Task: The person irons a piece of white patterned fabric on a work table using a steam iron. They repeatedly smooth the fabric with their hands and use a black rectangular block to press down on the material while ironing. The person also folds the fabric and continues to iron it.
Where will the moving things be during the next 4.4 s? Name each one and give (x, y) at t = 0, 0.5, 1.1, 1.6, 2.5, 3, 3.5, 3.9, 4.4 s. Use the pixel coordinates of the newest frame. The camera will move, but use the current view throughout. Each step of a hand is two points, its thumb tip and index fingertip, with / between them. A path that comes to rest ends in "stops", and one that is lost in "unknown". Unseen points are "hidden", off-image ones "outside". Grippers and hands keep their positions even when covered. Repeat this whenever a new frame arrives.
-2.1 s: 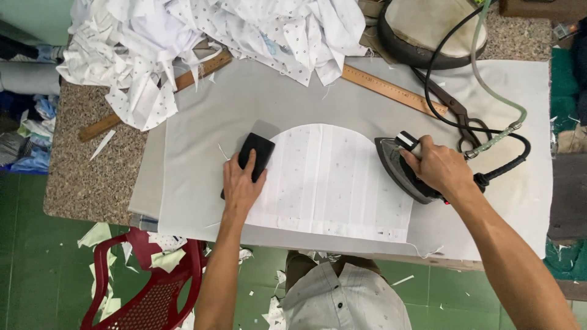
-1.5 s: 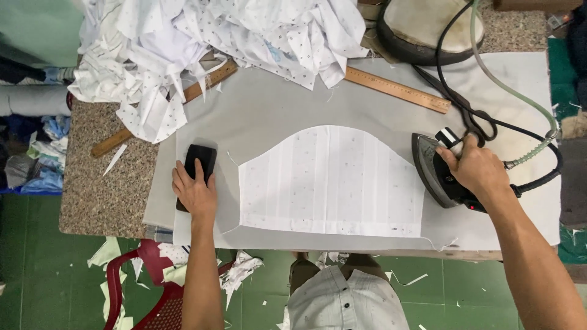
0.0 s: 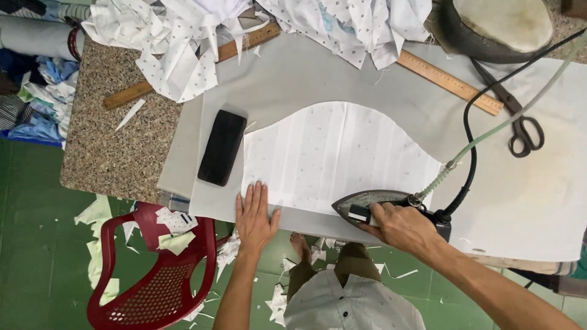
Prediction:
steam iron: (385, 215) (362, 211) (343, 186) (436, 167) (501, 189) (500, 175) stops
black rectangular block: (222, 148) (222, 148) (223, 141) (226, 144) (210, 141) stops
white patterned fabric piece: (335, 160) (335, 160) (335, 160) (335, 160) (335, 160) (339, 164) (344, 163) (367, 166) (371, 175)
left hand: (280, 208)/(266, 186) (275, 207)/(261, 186) (238, 148)/(225, 126) (316, 160)/(299, 137) (222, 147)/(208, 129) (254, 184)/(241, 189) (258, 162)/(256, 162) (369, 184)/(370, 169) (338, 156)/(326, 162)
right hand: (366, 226)/(377, 212) (341, 225)/(351, 208) (318, 176)/(337, 179) (435, 139)/(448, 150) (508, 215)/(529, 191) (515, 172)/(534, 149) (374, 208)/(387, 186) (379, 213)/(393, 195) (406, 218)/(419, 206)

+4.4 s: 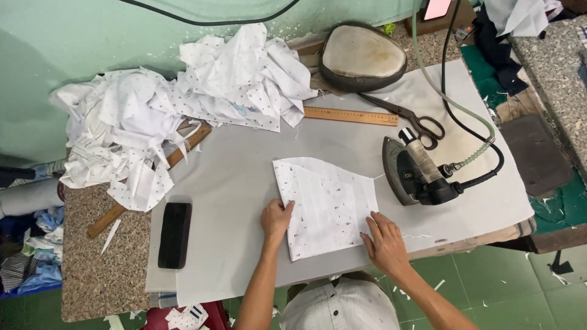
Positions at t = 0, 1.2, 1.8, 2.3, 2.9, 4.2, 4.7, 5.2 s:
steam iron: (416, 171) (416, 171) (416, 171) (416, 171) (416, 171) (396, 193) (334, 232) (338, 225)
white patterned fabric piece: (327, 207) (285, 204) (293, 202) (292, 201) (291, 203) (290, 200) (283, 202) (283, 202)
left hand: (291, 203)/(285, 211) (311, 237)/(311, 235) (336, 235)/(332, 226) (271, 242)/(272, 252) (287, 239)/(281, 240) (319, 217)/(312, 211) (303, 196)/(300, 176) (318, 178)/(324, 171)
right hand: (362, 235)/(367, 220) (305, 185)/(309, 184) (339, 175)/(336, 157) (338, 241)/(341, 217) (415, 197)/(429, 179) (383, 177)/(397, 168) (323, 220)/(340, 212) (327, 208)/(343, 216)

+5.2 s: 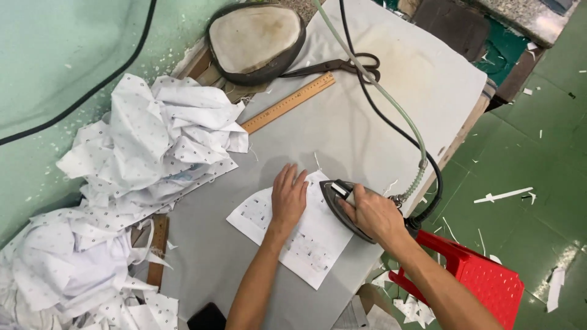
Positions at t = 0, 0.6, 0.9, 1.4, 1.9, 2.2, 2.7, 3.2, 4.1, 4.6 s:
steam iron: (361, 211) (363, 214) (360, 215) (341, 188) (340, 186) (342, 187) (347, 191) (365, 210) (334, 163) (383, 151)
left hand: (307, 182)/(306, 171) (293, 146)/(292, 143) (314, 209)/(293, 190) (305, 210)/(279, 194) (324, 247)/(291, 245) (326, 252)/(292, 249) (325, 253)/(293, 250) (338, 230)/(304, 224) (338, 228)/(304, 224) (342, 192)/(311, 184)
right hand: (341, 205)/(359, 199) (344, 208)/(361, 202) (344, 209)/(354, 196) (320, 181)/(339, 174) (318, 175)/(331, 162) (319, 178)/(330, 163) (319, 178)/(336, 169) (343, 203)/(361, 196) (309, 165)/(323, 153) (359, 150)/(375, 135)

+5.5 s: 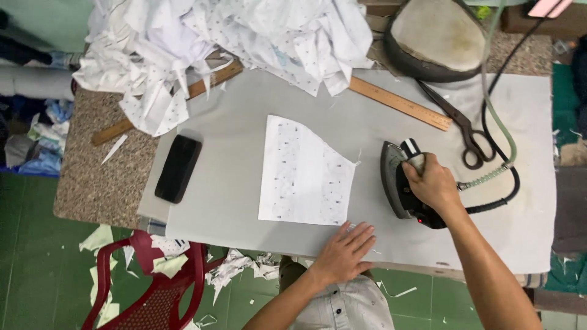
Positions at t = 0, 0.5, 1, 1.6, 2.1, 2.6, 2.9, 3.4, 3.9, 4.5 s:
steam iron: (413, 183) (329, 204) (300, 215) (271, 212) (271, 213) (273, 217) (271, 219) (272, 219) (272, 203) (267, 150)
black rectangular block: (178, 169) (178, 169) (178, 169) (179, 169) (200, 248) (237, 273) (240, 272) (239, 274) (253, 253) (266, 204)
left hand: (375, 267)/(377, 237) (293, 231)/(279, 213) (266, 227)/(252, 208) (201, 166)/(174, 152) (205, 247)/(193, 235) (226, 282)/(247, 255) (229, 280)/(249, 253) (229, 282)/(247, 257) (265, 266)/(247, 247) (278, 214)/(270, 195)
right hand: (406, 165)/(422, 166) (313, 215)/(312, 189) (287, 228)/(293, 207) (252, 223)/(261, 204) (244, 224)/(258, 208) (255, 223)/(254, 205) (255, 224)/(257, 210) (256, 224)/(258, 211) (246, 214)/(258, 191) (242, 154)/(258, 141)

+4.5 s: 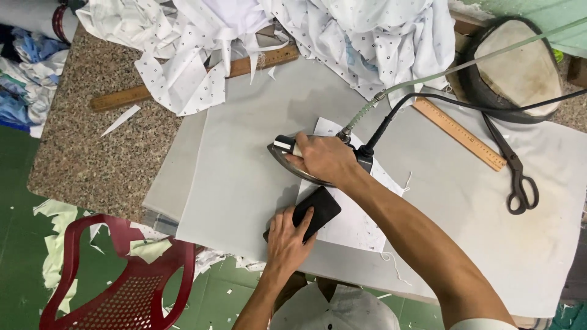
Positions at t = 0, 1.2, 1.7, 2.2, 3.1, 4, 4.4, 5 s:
steam iron: (316, 158) (319, 133) (320, 122) (321, 116) (320, 119) (322, 115) (320, 116) (319, 118)
black rectangular block: (305, 216) (306, 205) (306, 204) (306, 203) (305, 205) (302, 205) stops
long dark wooden ruler: (195, 78) (195, 78) (195, 78) (195, 78) (195, 78) (188, 47) stops
left hand: (314, 229)/(311, 208) (319, 220)/(311, 198) (320, 220)/(311, 198) (320, 219)/(311, 197) (320, 220)/(311, 198) (268, 58)/(263, 42) (268, 128)/(270, 119) (313, 219)/(307, 197)
right hand: (288, 157)/(306, 144) (288, 131)/(308, 119) (289, 118)/(309, 108) (287, 113)/(310, 102) (301, 116)/(314, 105) (310, 119)/(315, 109) (309, 118)/(315, 111) (294, 119)/(307, 102)

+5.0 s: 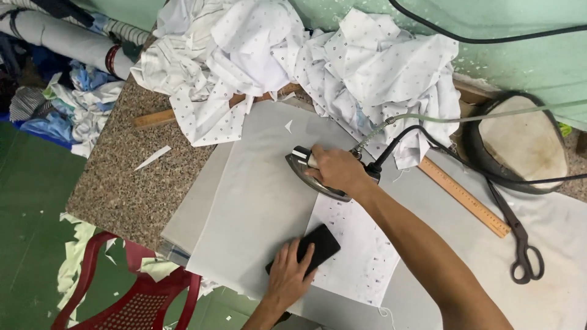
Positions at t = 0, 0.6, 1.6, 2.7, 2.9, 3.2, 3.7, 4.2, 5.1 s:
steam iron: (328, 173) (327, 158) (381, 251) (405, 256) (405, 258) (402, 256) (376, 208) (379, 227) (429, 279)
black rectangular block: (305, 254) (249, 227) (305, 224) (252, 224) (253, 230) (256, 221) (260, 215) (296, 201) (345, 185)
left hand: (316, 267)/(312, 245) (264, 235)/(247, 218) (311, 237)/(311, 212) (270, 244)/(236, 222) (254, 264)/(265, 225) (271, 232)/(263, 208) (276, 220)/(263, 197) (304, 214)/(307, 187) (352, 198)/(359, 175)
right hand: (306, 172)/(319, 157) (328, 151)/(320, 145) (372, 238)/(384, 234) (392, 243)/(403, 237) (389, 243)/(402, 237) (387, 238)/(401, 237) (358, 193)/(372, 193) (372, 199)/(382, 211) (429, 251)/(443, 268)

